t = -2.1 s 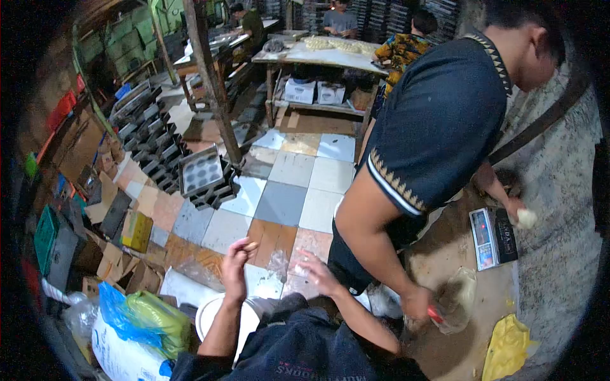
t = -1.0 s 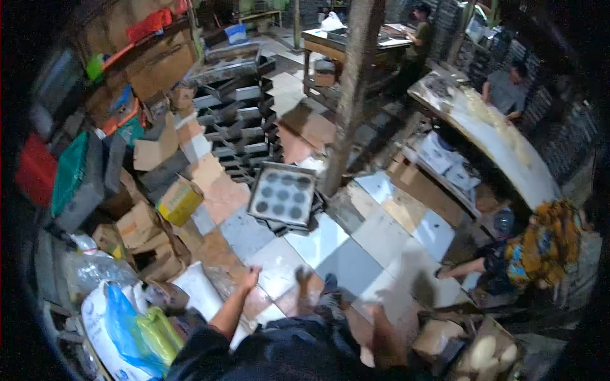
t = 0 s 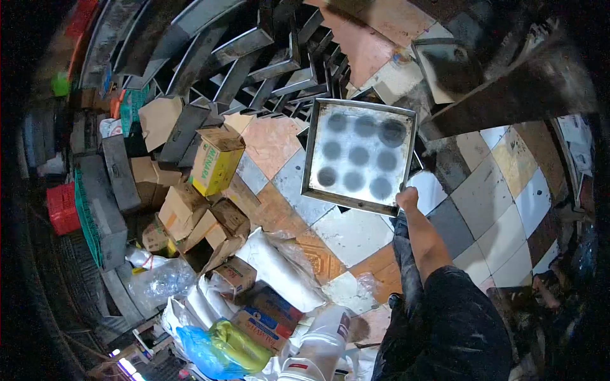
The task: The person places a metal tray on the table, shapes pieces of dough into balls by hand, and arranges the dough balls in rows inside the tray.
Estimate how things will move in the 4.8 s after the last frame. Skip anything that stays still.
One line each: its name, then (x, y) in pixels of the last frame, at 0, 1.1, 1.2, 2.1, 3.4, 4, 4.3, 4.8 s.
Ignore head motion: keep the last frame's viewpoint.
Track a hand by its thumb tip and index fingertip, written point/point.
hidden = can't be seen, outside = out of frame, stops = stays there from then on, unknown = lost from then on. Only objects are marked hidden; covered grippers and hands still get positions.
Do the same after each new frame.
square metal tray with dark round marks: (359, 154) (572, 302) hidden hidden hidden hidden hidden hidden
left hand: (326, 339)/(327, 340) (431, 301)/(429, 285) (509, 310)/(506, 286) unknown
right hand: (399, 191)/(403, 192) (538, 345)/(534, 344) unknown

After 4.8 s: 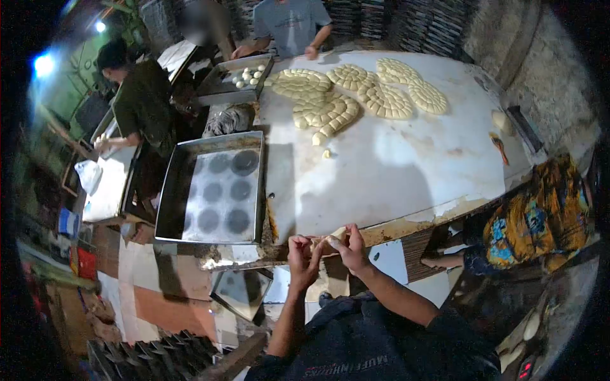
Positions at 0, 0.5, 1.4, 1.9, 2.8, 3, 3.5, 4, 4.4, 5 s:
small dough ball: (336, 235) (408, 205) (384, 187) (349, 184) (274, 177) (295, 188) (358, 181) (405, 197) hidden hidden
small dough ball: (311, 246) hidden hidden hidden (254, 182) hidden hidden hidden hidden hidden
left hand: (319, 242)/(309, 239) (304, 218)/(305, 206) (331, 190)/(330, 186) (309, 191)/(309, 188) (262, 176)/(261, 173) (276, 177)/(278, 181) (364, 173)/(361, 156) (377, 157)/(361, 153) (374, 227)/(367, 225) (329, 253)/(332, 244)
right hand: (332, 236)/(335, 228) (399, 208)/(401, 204) (385, 186)/(386, 182) (386, 171)/(387, 168) (274, 170)/(274, 169) (284, 181)/(280, 175) (366, 172)/(363, 173) (412, 190)/(414, 196) (382, 235)/(389, 226) (336, 248)/(340, 251)

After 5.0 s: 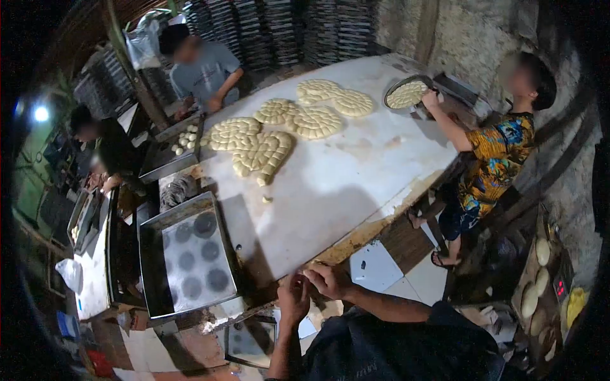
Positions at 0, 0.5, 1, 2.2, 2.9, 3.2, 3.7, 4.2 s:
small dough ball: hidden hidden (326, 208) (344, 210) (221, 274) stops
small dough ball: hidden hidden hidden hidden hidden hidden (275, 190) (293, 234)
left hand: (305, 278)/(305, 270) (287, 228)/(284, 234) (296, 232)/(291, 224) (269, 274)/(263, 255) (221, 278)/(195, 265) (261, 187)/(255, 183) (283, 186)/(273, 191) (316, 234)/(311, 223)
right hand: (308, 271)/(313, 272) (334, 199)/(338, 202) (325, 204)/(328, 199) (330, 203)/(329, 202) (265, 221)/(269, 219) (338, 195)/(340, 196) (341, 182)/(343, 183) (302, 235)/(297, 225)

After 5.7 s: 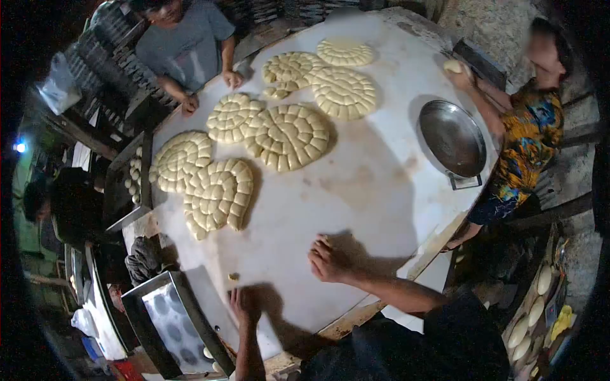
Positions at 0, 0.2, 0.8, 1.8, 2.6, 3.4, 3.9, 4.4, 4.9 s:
small dough ball: (322, 242) (306, 272) (291, 270) (222, 357) hidden hidden (176, 373) (182, 368) hidden
small dough ball: hidden hidden hidden (201, 377) hidden hidden hidden (189, 379) hidden
left hand: (250, 290)/(247, 286) (267, 295)/(268, 289) (263, 327)/(261, 318) (233, 346)/(223, 334) (246, 306)/(241, 303) (268, 344)/(260, 331) (205, 363)/(185, 354) (198, 336)/(180, 319) (257, 199)/(241, 192)
right hand: (312, 264)/(313, 258) (312, 275)/(313, 271) (291, 265)/(291, 262) (232, 345)/(231, 337) (310, 286)/(312, 280) (309, 293)/(309, 293) (193, 368)/(184, 361) (294, 304)/(297, 302) (347, 282)/(349, 274)

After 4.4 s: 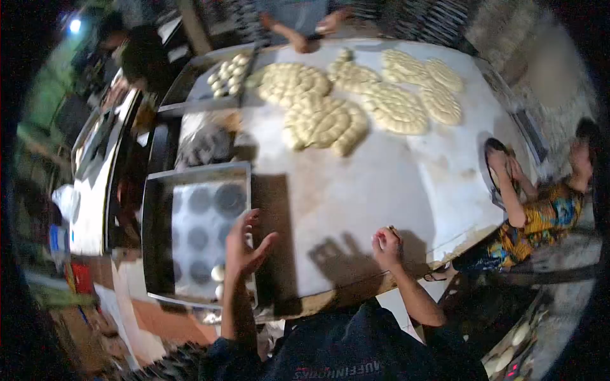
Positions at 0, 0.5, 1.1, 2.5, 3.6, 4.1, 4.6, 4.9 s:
small dough ball: hidden hidden (426, 308) outside (428, 351) hidden hidden hidden
left hand: (275, 233)/(255, 210) (369, 139)/(354, 129) (434, 289)/(430, 274) (421, 340)/(421, 338) (435, 323)/(431, 319) (362, 231)/(359, 227) (332, 198)/(329, 196) (337, 237)/(336, 230)
right hand: (375, 235)/(378, 235) (411, 237)/(412, 233) (420, 298)/(421, 299) outside (425, 342)/(428, 341) (436, 256)/(432, 249) (398, 209)/(404, 205) (408, 224)/(410, 220)

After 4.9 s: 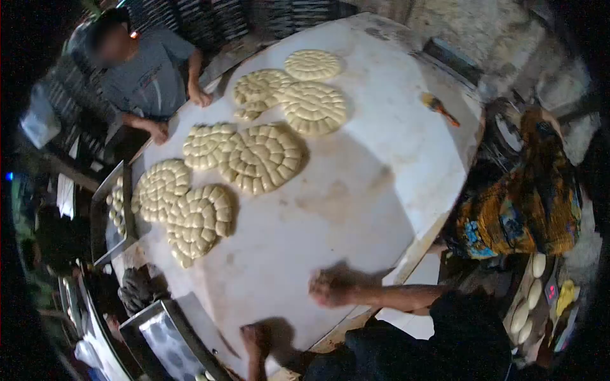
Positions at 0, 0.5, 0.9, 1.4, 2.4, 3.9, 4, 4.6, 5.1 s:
small dough ball: hidden (311, 253) (246, 331) outside (191, 380) stops
small dough piece: hidden hidden hidden hidden hidden (305, 306) (327, 297) (298, 282) (297, 292)
small dough piece: hidden hidden hidden hidden (179, 253) hidden hidden (243, 294) hidden
left hand: (261, 324)/(258, 318) (240, 321)/(237, 317) (251, 349)/(244, 339) outside (176, 246)/(172, 257) (282, 326)/(275, 321) (278, 339)/(275, 334) (245, 288)/(240, 285) (219, 226)/(219, 227)
right hand: (319, 290)/(318, 287) (304, 263)/(303, 262) (291, 296)/(292, 293) outside (321, 286)/(324, 286) (304, 314)/(301, 305) (324, 304)/(321, 297) (295, 293)/(292, 287) (290, 291)/(292, 287)

